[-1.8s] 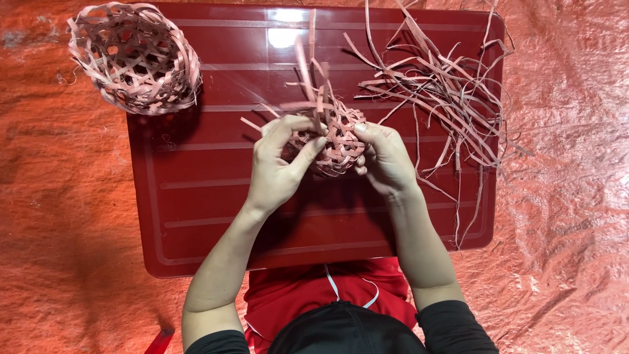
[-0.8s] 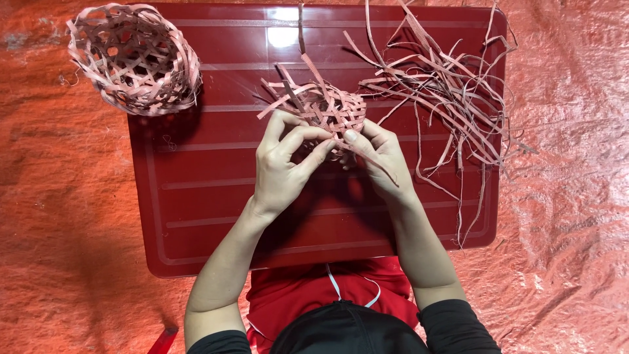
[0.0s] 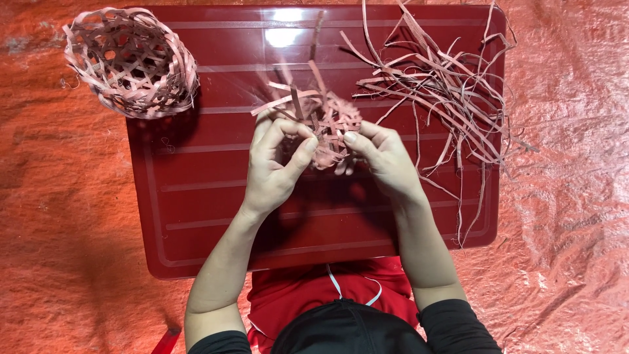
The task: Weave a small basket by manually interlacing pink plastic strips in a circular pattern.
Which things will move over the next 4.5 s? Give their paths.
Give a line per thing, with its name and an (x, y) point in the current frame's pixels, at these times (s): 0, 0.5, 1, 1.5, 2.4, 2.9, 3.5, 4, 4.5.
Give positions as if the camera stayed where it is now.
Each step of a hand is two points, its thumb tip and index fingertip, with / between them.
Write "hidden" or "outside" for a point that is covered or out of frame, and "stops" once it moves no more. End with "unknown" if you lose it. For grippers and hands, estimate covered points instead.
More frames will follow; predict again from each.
small unfinished pink woven basket: (329, 128) (344, 119) (340, 130) (344, 129) (326, 140) (342, 131) (348, 104) (335, 116) (331, 115)
left hand: (312, 144)/(311, 138) (259, 172)/(318, 171) (294, 212)/(326, 205) (280, 167)/(328, 160) (312, 179)/(336, 174) (338, 166)/(328, 155) (320, 130)/(295, 141) (314, 130)/(292, 146) (310, 134)/(289, 153)
right hand: (340, 135)/(336, 141) (369, 115)/(368, 128) (367, 124)/(365, 132) (372, 120)/(369, 127) (347, 135)/(344, 143) (370, 121)/(363, 124) (370, 115)/(359, 97) (361, 127)/(344, 103) (357, 126)/(340, 107)

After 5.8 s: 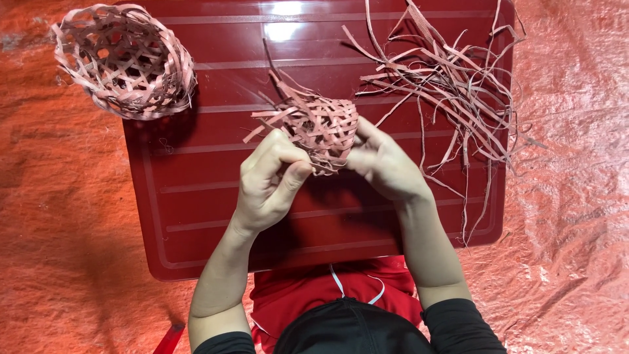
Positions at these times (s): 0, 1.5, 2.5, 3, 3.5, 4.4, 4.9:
small unfinished pink woven basket: (322, 132) (330, 115) (332, 111) (331, 113) (326, 115) (335, 129) (324, 125)
left hand: (306, 164)/(311, 169) (321, 142)/(302, 162) (322, 140)/(315, 156) (318, 138)/(301, 153) (320, 140)/(301, 149) (340, 163)/(329, 127) (326, 151)/(317, 143)
right hand: (334, 156)/(327, 117) (341, 144)/(345, 132) (342, 151)/(347, 134) (341, 141)/(343, 128) (338, 150)/(340, 133) (370, 134)/(363, 128) (362, 126)/(369, 127)

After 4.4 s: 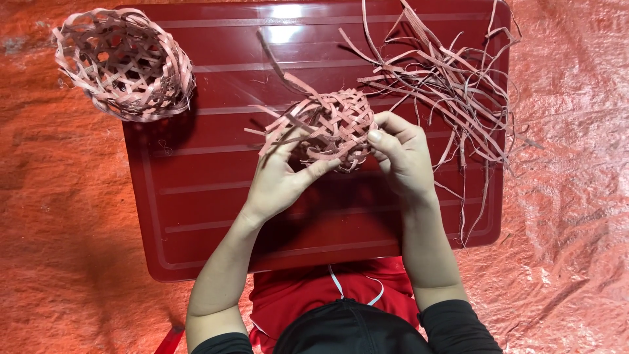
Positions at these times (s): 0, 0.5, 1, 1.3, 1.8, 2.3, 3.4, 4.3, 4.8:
small unfinished pink woven basket: (334, 128) (323, 124) (305, 117) (307, 114) (318, 108) stops
left hand: (339, 161)/(327, 126) (325, 150)/(316, 142) (301, 136)/(292, 130) (302, 135)/(294, 131) (318, 144)/(313, 129) (322, 150)/(316, 134) (325, 144)/(319, 133) (329, 149)/(329, 142) (325, 148)/(331, 142)
right hand: (368, 132)/(361, 126) (361, 124)/(367, 126) (392, 108)/(394, 117) (400, 107)/(401, 113) (394, 124)/(383, 110) (427, 151)/(392, 126) (403, 114)/(390, 117) (372, 139)/(379, 149) (371, 139)/(379, 149)

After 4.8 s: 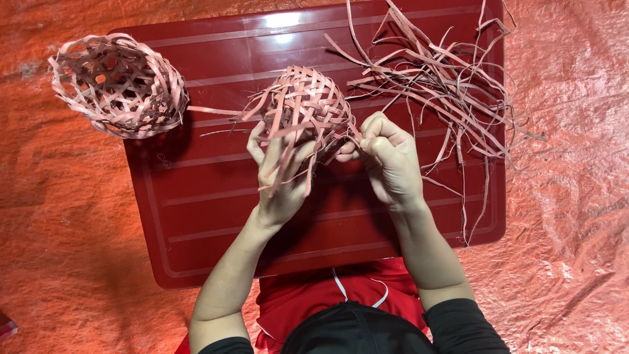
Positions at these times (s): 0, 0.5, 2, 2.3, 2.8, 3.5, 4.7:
small unfinished pink woven basket: (308, 111) (308, 112) (313, 120) (321, 124) (331, 142) (335, 151) (325, 159)
left hand: (317, 152)/(321, 146) (322, 153)/(327, 147) (318, 168)/(321, 155) (325, 170)/(333, 161) (333, 186)/(339, 176) (327, 188)/(325, 177) (318, 182)/(318, 156)
right hand: (360, 141)/(370, 150) (360, 136)/(369, 152) (369, 124)/(378, 103) (348, 139)/(350, 130) (377, 120)/(381, 121) (376, 115)/(375, 114) (352, 164)/(346, 162)

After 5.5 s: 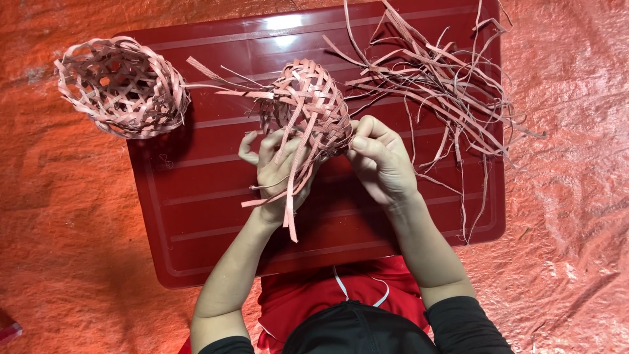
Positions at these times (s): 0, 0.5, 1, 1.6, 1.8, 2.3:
small unfinished pink woven basket: (312, 108) (313, 109) (316, 116) (330, 179) (327, 181) (340, 169)
left hand: (321, 154)/(316, 149) (320, 149)/(316, 148) (327, 149)/(319, 143) (327, 183)/(324, 179) (334, 188)/(331, 170) (318, 168)/(323, 146)
right hand: (355, 142)/(362, 147) (349, 138)/(363, 141) (350, 130)/(361, 116) (341, 145)/(341, 126) (323, 176)/(320, 136) (345, 143)/(347, 117)

